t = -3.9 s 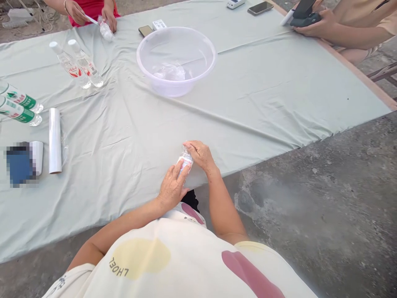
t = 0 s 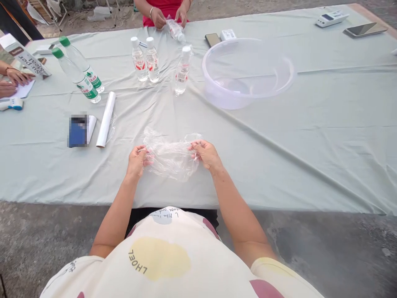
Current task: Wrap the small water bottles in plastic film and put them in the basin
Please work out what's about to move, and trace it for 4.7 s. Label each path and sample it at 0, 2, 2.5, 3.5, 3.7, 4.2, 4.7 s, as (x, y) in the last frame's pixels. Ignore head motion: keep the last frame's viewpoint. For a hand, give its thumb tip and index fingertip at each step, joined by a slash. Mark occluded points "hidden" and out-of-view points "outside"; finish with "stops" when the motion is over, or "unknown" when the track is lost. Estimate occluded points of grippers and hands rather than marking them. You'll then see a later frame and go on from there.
small red-label water bottle: (152, 60) hidden (157, 148) (153, 157) (153, 158) (153, 158) (168, 155)
clear plastic film sheet: (172, 156) (170, 150) (170, 150) (168, 155) (169, 160) (168, 160) (180, 151)
left hand: (146, 148)/(145, 147) (135, 148)/(127, 137) (126, 148)/(124, 144) (145, 181)/(145, 184) (144, 181)/(144, 184) (143, 180)/(145, 184) (179, 183)/(177, 180)

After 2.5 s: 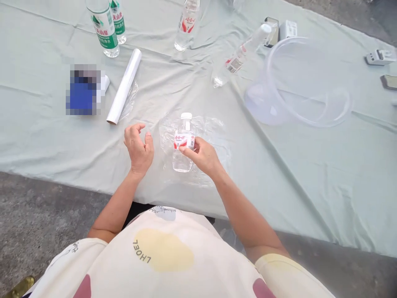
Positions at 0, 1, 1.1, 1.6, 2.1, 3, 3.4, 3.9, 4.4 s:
small red-label water bottle: (184, 144) (173, 152) (172, 153) (172, 153) (191, 154) (225, 154) (230, 155) (235, 154) (198, 155)
clear plastic film sheet: (198, 151) (194, 156) (194, 161) (192, 160) (207, 153) (225, 156) (231, 153) (242, 150) (205, 149)
left hand: (148, 135)/(145, 128) (160, 177)/(161, 182) (159, 177)/(159, 182) (160, 177)/(162, 182) (202, 191)/(199, 187) unknown
right hand: (181, 147)/(186, 149) (177, 136)/(177, 131) (174, 129)/(164, 126) (177, 129)/(170, 134) (198, 145)/(193, 138) (225, 159)/(231, 149) (231, 163)/(233, 152) (235, 167)/(245, 147) (210, 168)/(209, 154)

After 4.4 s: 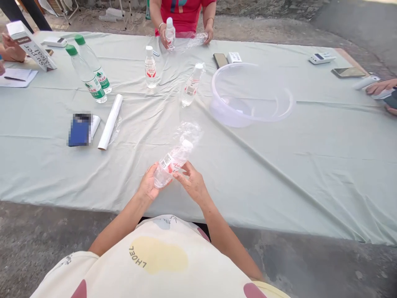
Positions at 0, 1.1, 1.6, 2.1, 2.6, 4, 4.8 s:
small red-label water bottle: (173, 164) (174, 97) (176, 85) stops
clear plastic film sheet: (177, 157) (174, 97) (176, 83) stops
clear plastic film sheet: hidden hidden hidden (235, 108) (223, 98) (185, 174) (187, 159)
left hand: (158, 161)/(161, 166) (149, 143)/(154, 139) (154, 144)/(157, 142) (156, 144)/(159, 141) (163, 148)/(165, 146) (177, 174)/(177, 165) (156, 156)/(160, 160)
right hand: (176, 171)/(178, 161) (174, 74)/(177, 76) (171, 61)/(177, 57) (225, 101)/(230, 91) (224, 97)/(221, 98) (196, 164)/(190, 164) (203, 165)/(202, 169)

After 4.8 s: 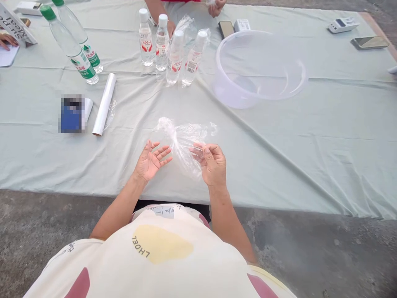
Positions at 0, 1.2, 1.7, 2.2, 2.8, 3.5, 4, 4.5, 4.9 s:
small red-label water bottle: (162, 44) (162, 44) (162, 44) (162, 44) (162, 44) (164, 39) (169, 136) (165, 150) (157, 150)
clear plastic film sheet: (186, 142) (180, 149) (181, 158) (183, 151) stops
left hand: (154, 139)/(158, 144) (156, 146)/(153, 144) (164, 134)/(161, 138) (155, 123)/(155, 121) (147, 72)/(138, 61) (167, 51)/(159, 48) (172, 138)/(167, 133) (152, 151)/(151, 149) (150, 172)/(149, 173)
right hand: (203, 147)/(202, 152) (204, 146)/(201, 145) (204, 141)/(202, 143) (211, 135)/(209, 137) (233, 138)/(235, 134) (234, 144)/(232, 144) (199, 148)/(200, 140) (161, 160)/(169, 142) (149, 162)/(158, 142)

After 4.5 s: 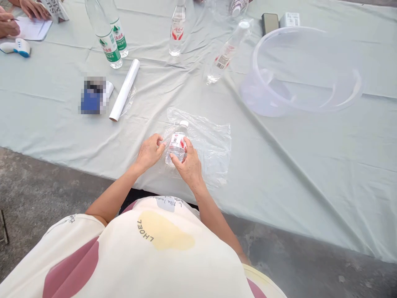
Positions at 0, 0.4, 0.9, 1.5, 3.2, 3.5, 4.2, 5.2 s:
small red-label water bottle: (177, 145) (170, 143) (167, 149) (187, 149) (241, 166) (240, 164) (241, 156) (202, 38)
clear plastic film sheet: (200, 147) (197, 148) (192, 147) (203, 145) (238, 161) (239, 164) (240, 156) (202, 37)
left hand: (164, 144)/(163, 142) (158, 165)/(156, 165) (160, 165)/(161, 168) (187, 178)/(188, 177) (211, 170)/(209, 169) (228, 188)/(225, 188) (207, 152)/(223, 167) (183, 123)/(187, 120)
right hand: (171, 155)/(183, 138) (159, 154)/(171, 136) (154, 140)/(155, 139) (189, 149)/(185, 145) (248, 142)/(245, 121) unknown

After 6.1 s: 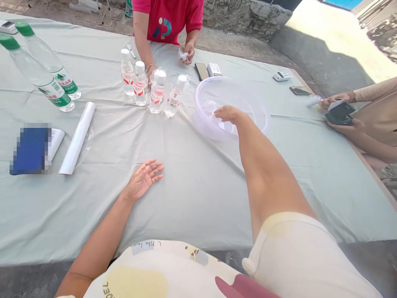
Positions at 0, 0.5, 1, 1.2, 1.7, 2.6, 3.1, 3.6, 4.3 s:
clear plastic film sheet: hidden (181, 176) (166, 192) (174, 200) (182, 199) (166, 200) (176, 189) (181, 184) (178, 186)
left hand: (150, 166)/(155, 161) (171, 182)/(173, 182) (154, 193)/(149, 194) (150, 192)/(147, 191) (177, 195)/(169, 189) (148, 195)/(144, 184) (157, 188)/(162, 181) (162, 208)/(168, 182) (147, 96)/(138, 88)

